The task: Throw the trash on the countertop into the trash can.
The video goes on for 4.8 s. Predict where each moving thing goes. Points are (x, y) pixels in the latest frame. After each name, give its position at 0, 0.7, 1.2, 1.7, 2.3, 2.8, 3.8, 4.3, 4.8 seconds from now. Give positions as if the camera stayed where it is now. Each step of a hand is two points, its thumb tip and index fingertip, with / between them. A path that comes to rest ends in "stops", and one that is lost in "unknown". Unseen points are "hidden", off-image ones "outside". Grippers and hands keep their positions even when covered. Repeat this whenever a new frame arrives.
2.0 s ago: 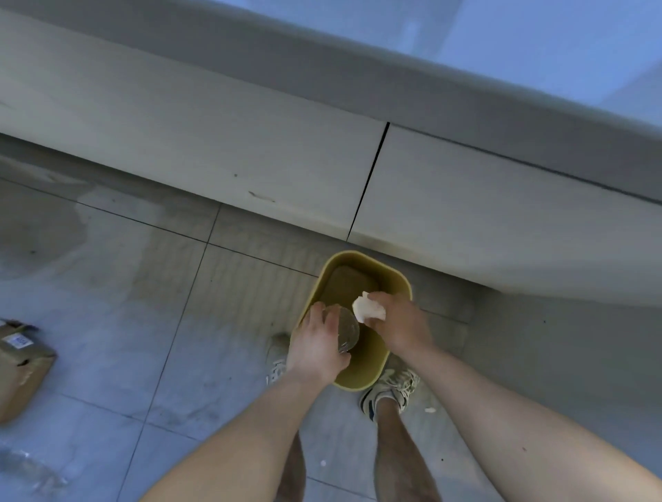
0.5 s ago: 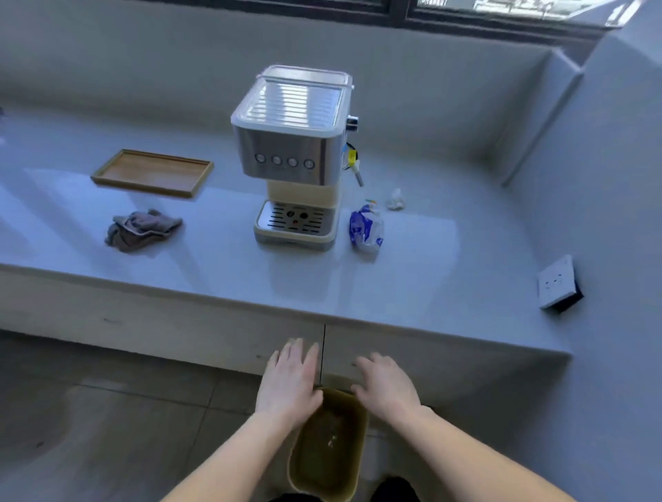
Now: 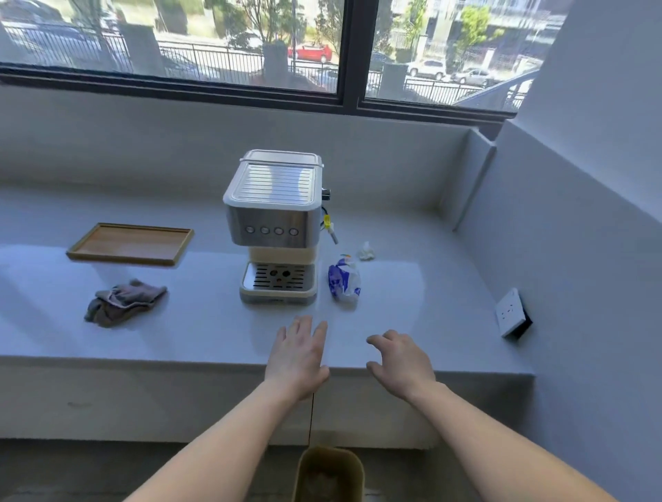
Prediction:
blue and white plastic wrapper: (344, 281) (344, 281) (334, 279) (332, 293) (317, 310) (311, 367) outside outside outside
small crumpled white paper scrap: (366, 252) (366, 252) hidden hidden (365, 318) (356, 371) (349, 495) outside outside
left hand: (326, 362)/(323, 319) (361, 288)/(348, 276) (349, 289)/(351, 275) (341, 295)/(345, 286) (318, 328)/(330, 313) (319, 401)/(325, 386) outside outside outside/(313, 491)
right hand: (372, 359)/(369, 337) (393, 273)/(387, 261) (369, 258)/(356, 246) (378, 272)/(377, 274) (376, 313)/(372, 313) (364, 366)/(363, 367) (351, 481)/(346, 482) (339, 497)/(334, 494) (341, 494)/(338, 479)

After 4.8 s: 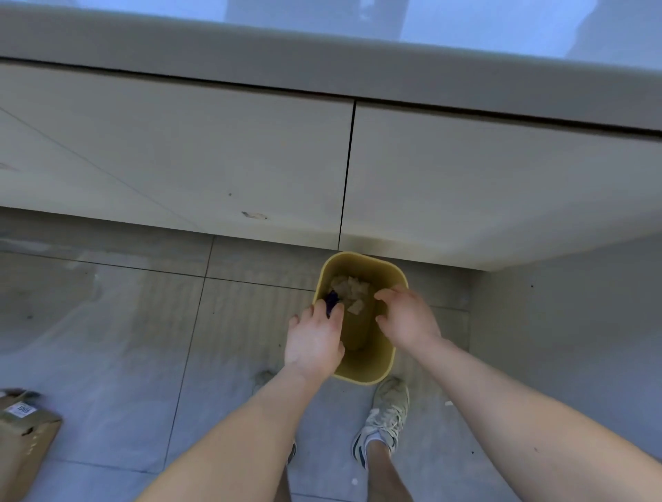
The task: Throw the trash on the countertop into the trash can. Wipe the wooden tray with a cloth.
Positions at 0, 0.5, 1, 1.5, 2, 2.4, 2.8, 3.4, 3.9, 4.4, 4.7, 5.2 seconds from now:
left hand: (338, 336)/(338, 303) (331, 340)/(328, 291) (217, 275)/(170, 122) unknown
right hand: (377, 312)/(374, 294) (393, 328)/(390, 292) (400, 256)/(399, 163) unknown

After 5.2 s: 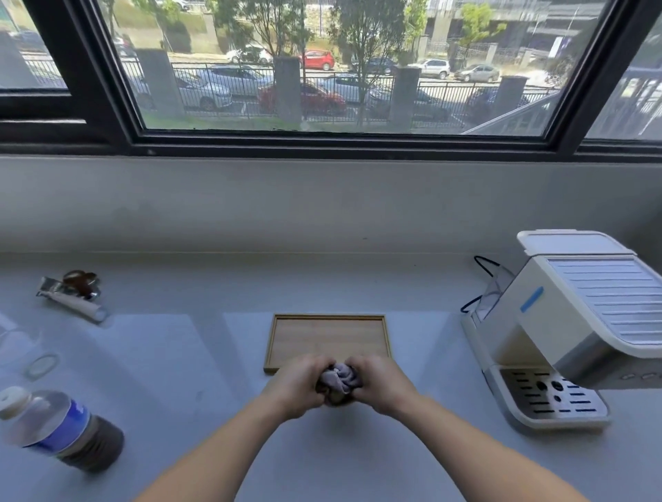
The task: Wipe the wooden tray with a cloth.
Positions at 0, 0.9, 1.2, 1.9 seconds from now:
grey cloth: (338, 382) (339, 340) stops
left hand: (319, 391)/(333, 372) (331, 344)/(333, 330) (323, 347)/(334, 326) (322, 352)/(328, 323)
right hand: (354, 387)/(353, 378) (352, 342)/(346, 333) (352, 344)/(346, 334) (354, 346)/(343, 327)

